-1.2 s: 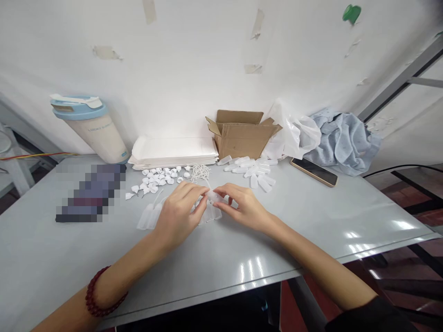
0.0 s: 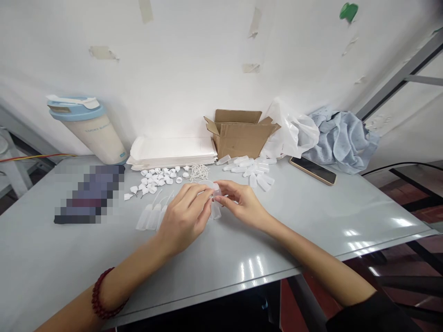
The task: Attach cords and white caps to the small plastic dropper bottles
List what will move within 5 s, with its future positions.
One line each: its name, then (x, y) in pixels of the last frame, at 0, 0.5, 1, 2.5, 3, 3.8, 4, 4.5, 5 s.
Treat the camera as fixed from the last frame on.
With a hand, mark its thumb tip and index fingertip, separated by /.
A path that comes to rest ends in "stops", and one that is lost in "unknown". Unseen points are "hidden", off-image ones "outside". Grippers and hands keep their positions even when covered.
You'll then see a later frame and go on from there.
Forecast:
small translucent dropper bottle: (216, 191) (218, 197) (217, 199) (223, 207) stops
white cap with thin cord: (213, 188) (218, 185) (218, 188) (221, 197) stops
left hand: (208, 201)/(218, 194) (216, 208)/(225, 190) (213, 206)/(223, 191) (221, 214)/(222, 201) (221, 214)/(222, 201) (188, 183)/(196, 181) (185, 190)/(196, 186) (186, 189)/(197, 184) (192, 179)/(193, 178)
right hand: (216, 197)/(210, 185) (218, 193)/(208, 187) (215, 196)/(208, 190) (225, 200)/(219, 203) (225, 200)/(219, 202) (238, 182)/(236, 181) (250, 178)/(246, 181) (262, 174)/(254, 175) (255, 185)/(244, 182)

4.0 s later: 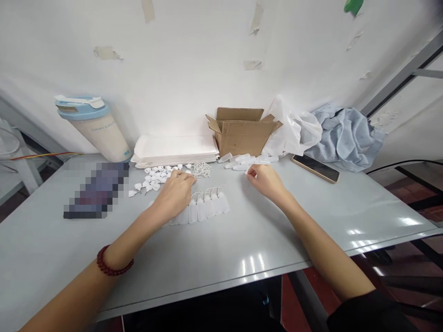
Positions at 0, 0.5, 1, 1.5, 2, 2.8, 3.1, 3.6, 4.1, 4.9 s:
small translucent dropper bottle: (256, 179) (257, 178) (248, 182) (239, 183) (224, 184) (219, 193) (219, 192) (220, 194) (219, 196) (218, 189)
white cap with thin cord: hidden (193, 175) (192, 176) (201, 186) (207, 188) (208, 190) (208, 190) (209, 191) (210, 192) (214, 183)
left hand: (187, 187)/(198, 184) (189, 186)/(199, 182) (194, 177)/(195, 176) (205, 188)/(201, 181) (211, 187)/(208, 189) (211, 187)/(208, 189) (211, 186)/(210, 187) (213, 189)/(211, 190) (217, 193)/(213, 186) (211, 192)/(215, 189)
right hand: (252, 175)/(248, 179) (264, 172)/(255, 173) (257, 182)/(246, 180) (241, 183)/(239, 181) (228, 190)/(225, 179) (221, 199)/(219, 193) (222, 198)/(219, 192) (220, 201)/(218, 195) (217, 202)/(218, 197) (219, 196)/(217, 187)

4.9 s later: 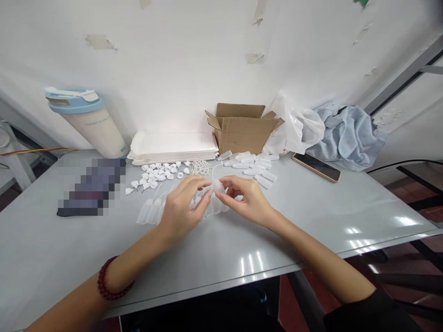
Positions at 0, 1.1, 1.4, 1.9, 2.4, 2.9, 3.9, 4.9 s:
small translucent dropper bottle: (217, 187) (229, 199) stops
small translucent dropper bottle: hidden hidden hidden (251, 171) (251, 171) (247, 173) (227, 175) (228, 176)
white cap with thin cord: (213, 181) hidden hidden (225, 190) (225, 190) (225, 190) (225, 190) hidden
white cap with thin cord: hidden hidden hidden hidden (196, 169) (207, 166) (219, 168) (227, 168)
left hand: (210, 191)/(214, 187) (228, 205)/(230, 194) (228, 206)/(230, 193) (193, 174)/(198, 175) (194, 174)/(196, 177) (205, 171)/(204, 176) (219, 169)/(219, 171) (222, 172)/(230, 171)
right hand: (218, 195)/(217, 186) (234, 195)/(231, 200) (236, 195)/(234, 201) (254, 174)/(247, 171) (261, 175)/(250, 170) (255, 177)/(247, 173) (230, 181)/(225, 175) (228, 182)/(224, 169)

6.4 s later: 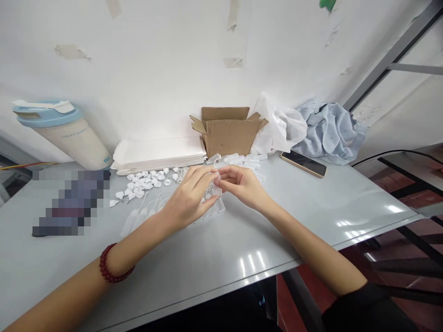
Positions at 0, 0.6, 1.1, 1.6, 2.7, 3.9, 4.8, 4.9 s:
small translucent dropper bottle: (216, 185) (220, 185) (225, 189) (229, 199) stops
small translucent dropper bottle: hidden hidden hidden hidden (236, 169) (227, 173) (219, 173) (218, 173)
white cap with thin cord: (216, 174) (219, 173) (223, 178) hidden hidden (222, 192) stops
white cap with thin cord: hidden hidden hidden hidden (194, 174) (176, 159) (199, 168) (200, 168)
left hand: (218, 191)/(223, 179) (222, 193)/(220, 177) (229, 198)/(231, 180) (231, 209)/(227, 197) (194, 174)/(196, 175) (175, 161)/(177, 165) (201, 168)/(200, 174) (202, 169)/(201, 175)
right hand: (214, 183)/(213, 175) (217, 180)/(215, 180) (224, 181)/(219, 185) (231, 196)/(227, 199) (235, 172)/(231, 172) (229, 176)/(228, 173) (218, 179)/(217, 172) (218, 179)/(217, 171)

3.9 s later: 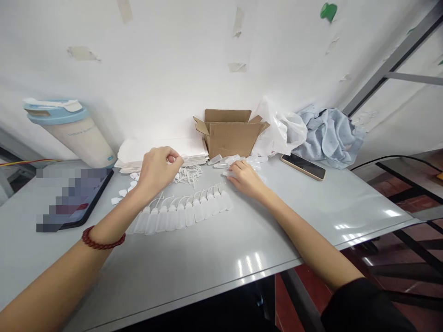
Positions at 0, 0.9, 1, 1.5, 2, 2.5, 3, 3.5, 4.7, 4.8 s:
small translucent dropper bottle: (228, 173) (220, 173) (220, 173) (216, 176) (217, 178) (221, 177) (223, 184) (236, 190) (234, 199) (234, 199)
white cap with thin cord: (179, 159) (201, 168) (203, 168) (208, 174) (213, 174) (219, 164) (222, 174) (233, 180) hidden hidden
left hand: (178, 160)/(180, 164) (204, 168)/(202, 174) (205, 169)/(203, 175) (215, 175)/(212, 180) (219, 178)/(216, 182) (225, 186)/(223, 170) (228, 190)/(231, 176) (239, 196)/(238, 184) (236, 209)/(236, 198) (236, 209)/(236, 198)
right hand: (230, 177)/(229, 174) (220, 179)/(219, 172) (220, 179)/(219, 172) (219, 181)/(212, 170) (216, 185)/(213, 176) (222, 174)/(214, 172) (220, 180)/(216, 179) (233, 184)/(233, 191) (237, 194)/(234, 196) (237, 194)/(234, 196)

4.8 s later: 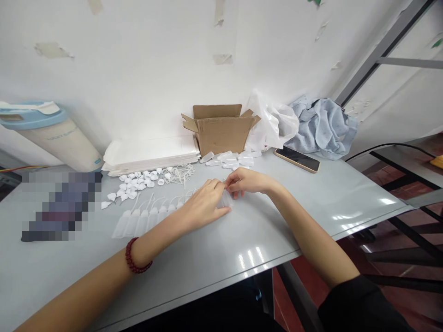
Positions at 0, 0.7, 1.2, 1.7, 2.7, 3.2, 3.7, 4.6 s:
small translucent dropper bottle: hidden (246, 180) (244, 180) (234, 179) (218, 177) (216, 177) (212, 183) (209, 181)
white cap with thin cord: hidden (189, 170) (181, 161) (201, 168) (211, 173) (210, 172) (205, 177) (207, 175)
left hand: (229, 206)/(229, 195) (187, 173)/(186, 177) (179, 164)/(182, 164) (201, 170)/(202, 175) (212, 174)/(213, 178) (211, 174)/(211, 179) (207, 175)/(205, 187) (171, 233)/(164, 201)
right hand: (230, 191)/(227, 194) (242, 174)/(243, 173) (245, 183)/(245, 178) (237, 183)/(236, 180) (218, 182)/(216, 178) (214, 180)/(209, 174) (208, 184)/(203, 179) (208, 182)/(205, 177)

